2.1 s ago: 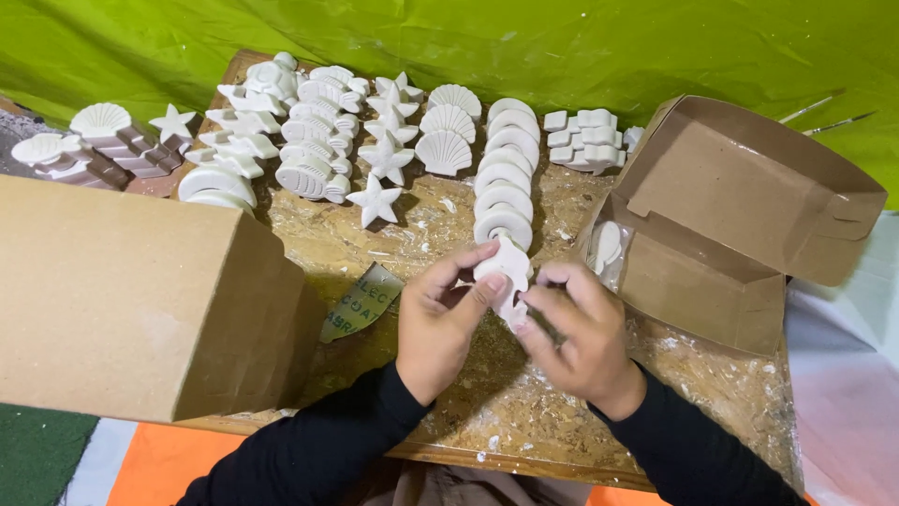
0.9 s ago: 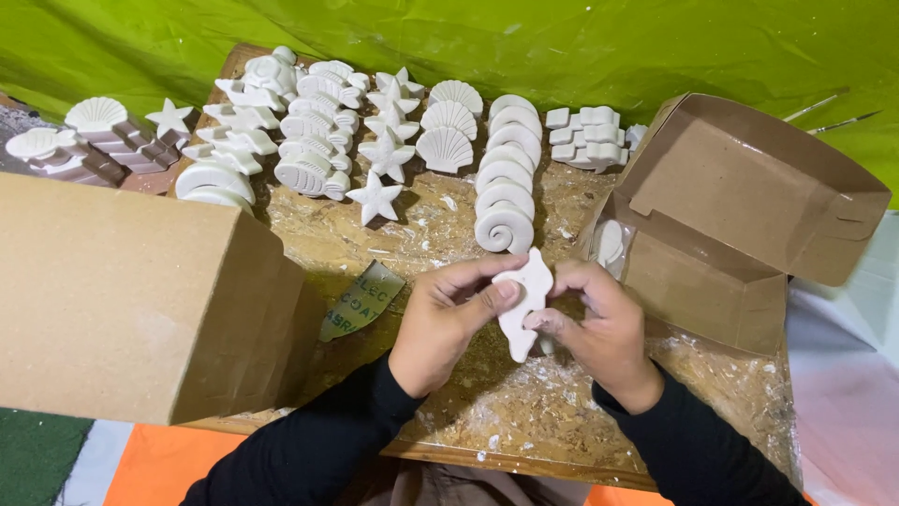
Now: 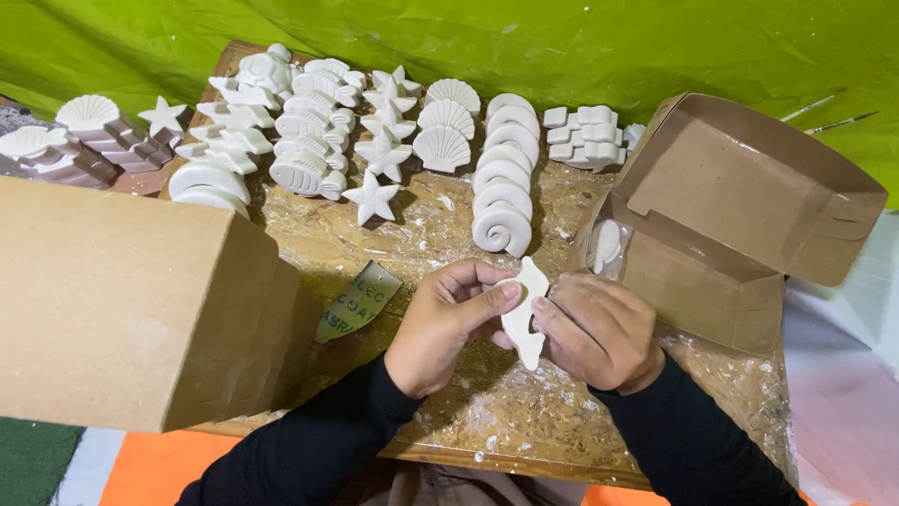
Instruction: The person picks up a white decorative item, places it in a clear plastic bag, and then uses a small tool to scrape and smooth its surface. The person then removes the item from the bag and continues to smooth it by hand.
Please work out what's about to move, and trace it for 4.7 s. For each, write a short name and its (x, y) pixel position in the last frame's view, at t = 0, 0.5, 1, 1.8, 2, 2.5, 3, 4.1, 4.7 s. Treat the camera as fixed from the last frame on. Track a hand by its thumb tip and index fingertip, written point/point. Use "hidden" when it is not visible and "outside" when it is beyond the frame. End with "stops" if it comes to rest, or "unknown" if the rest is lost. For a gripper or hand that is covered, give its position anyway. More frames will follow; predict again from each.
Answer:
white plaster dolphin figure: (524, 311) (521, 309) (517, 294) (521, 281) (518, 286) (516, 306) (520, 303) (511, 297) (516, 290)
left hand: (518, 287)/(521, 284) (522, 306)/(508, 290) (512, 281)/(502, 268) (510, 291)/(508, 271) (536, 308)/(522, 261) (536, 326)/(514, 301) (516, 317)/(518, 261) (488, 269)/(493, 255) (512, 298)/(510, 244)
right hand: (540, 315)/(532, 307) (539, 323)/(548, 327) (571, 286)/(562, 292) (514, 301)/(524, 247) (522, 302)/(537, 293) (523, 336)/(546, 314) (533, 314)/(518, 305) (522, 308)/(524, 292) (527, 311)/(536, 260)

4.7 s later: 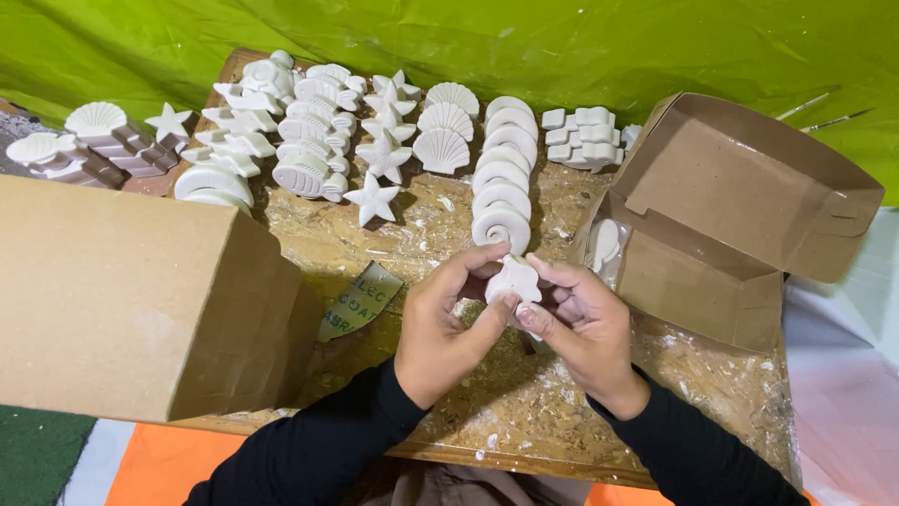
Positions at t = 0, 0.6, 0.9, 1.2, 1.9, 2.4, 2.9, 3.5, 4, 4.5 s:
white plaster dolphin figure: (513, 288) (538, 304) (540, 315) (524, 296) (505, 266) (509, 285) (522, 289) (527, 333) (520, 309) (520, 307)
left hand: (509, 295)/(507, 242) (549, 337)/(545, 263) (548, 343)/(546, 274) (521, 326)/(528, 258) (492, 279)/(506, 238) (512, 300)/(475, 263) (519, 288)/(519, 273) (532, 306)/(524, 315) (513, 283)/(514, 292) (510, 279)/(511, 290)
right hand: (525, 309)/(533, 259) (561, 298)/(549, 271) (572, 275)/(552, 280) (548, 395)/(540, 265) (550, 373)/(528, 361) (524, 326)/(534, 285) (533, 315)/(527, 289) (540, 334)/(546, 330) (522, 325)/(524, 298) (539, 340)/(511, 279)

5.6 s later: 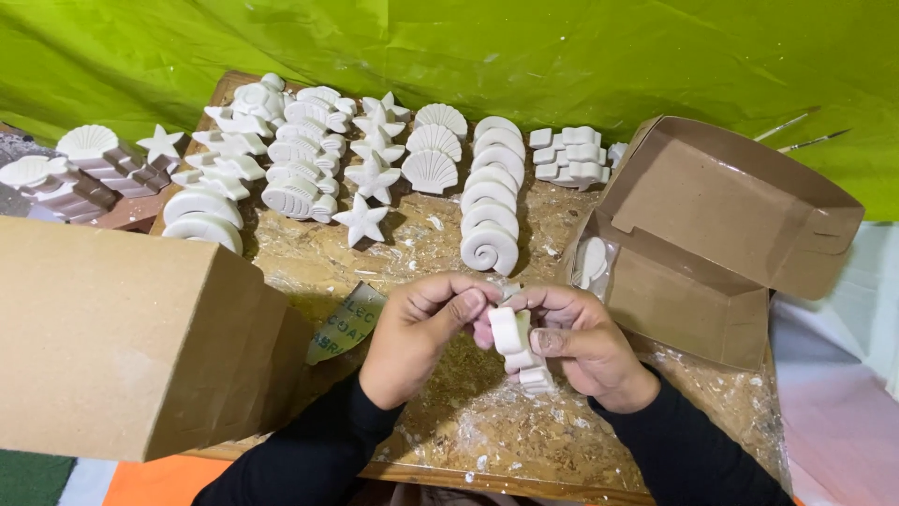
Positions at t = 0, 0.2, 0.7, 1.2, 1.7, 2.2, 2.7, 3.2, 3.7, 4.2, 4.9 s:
white plaster dolphin figure: (518, 347) (520, 343) (514, 323) (519, 322) (510, 320) (505, 325) (500, 321) (504, 329) (508, 320) (509, 303) (514, 301)
left hand: (481, 303)/(499, 296) (513, 356)/(508, 279) (496, 327)/(493, 263) (458, 284)/(470, 266) (487, 315)/(495, 294) (502, 321)/(501, 307) (508, 327)/(496, 308) (503, 322)/(501, 306) (498, 311)/(494, 307) (503, 319)/(496, 279) (482, 302)/(481, 262)
right hand: (533, 343)/(509, 303) (529, 336)/(506, 297) (527, 323)/(522, 290) (530, 318)/(520, 287) (536, 313)/(506, 326) (536, 345)/(543, 314) (517, 343)/(530, 329) (511, 372)/(547, 390) (536, 337)/(532, 294) (558, 296)/(544, 279) (562, 297)/(533, 338)

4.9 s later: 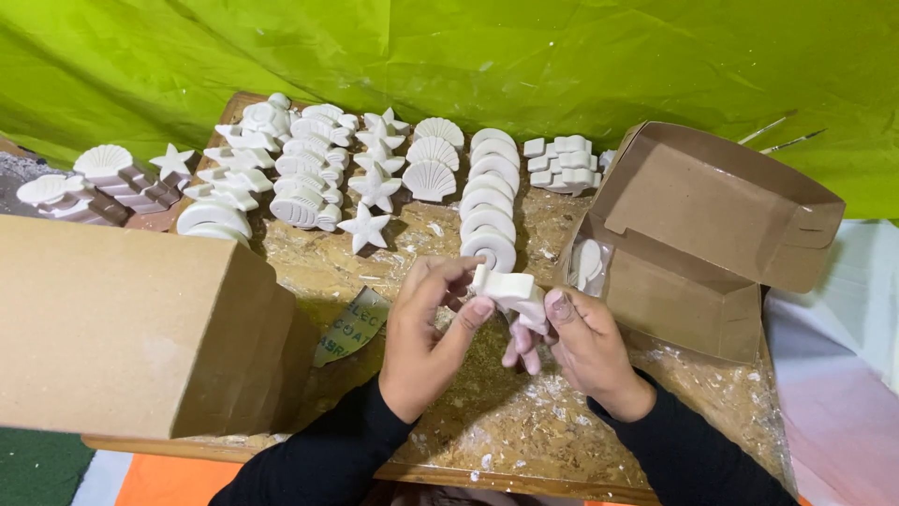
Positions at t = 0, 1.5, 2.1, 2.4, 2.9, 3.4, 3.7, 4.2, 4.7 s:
white plaster dolphin figure: (511, 297) (511, 314) (511, 314) (513, 312) (511, 315) (511, 317) (521, 319) (500, 291) (496, 303)
left hand: (481, 296)/(479, 260) (497, 314)/(493, 298) (501, 317)/(496, 295) (497, 313)/(494, 298) (498, 301)/(492, 290) (489, 307)/(499, 285) (511, 319)/(511, 295) (473, 289)/(475, 253) (483, 306)/(502, 258)
right hand: (556, 292)/(530, 332) (520, 323)/(526, 284) (525, 317)/(520, 286) (511, 335)/(518, 284) (507, 328)/(506, 277) (520, 314)/(497, 281) (537, 287)/(515, 284) (523, 304)/(507, 277) (496, 367)/(504, 272)

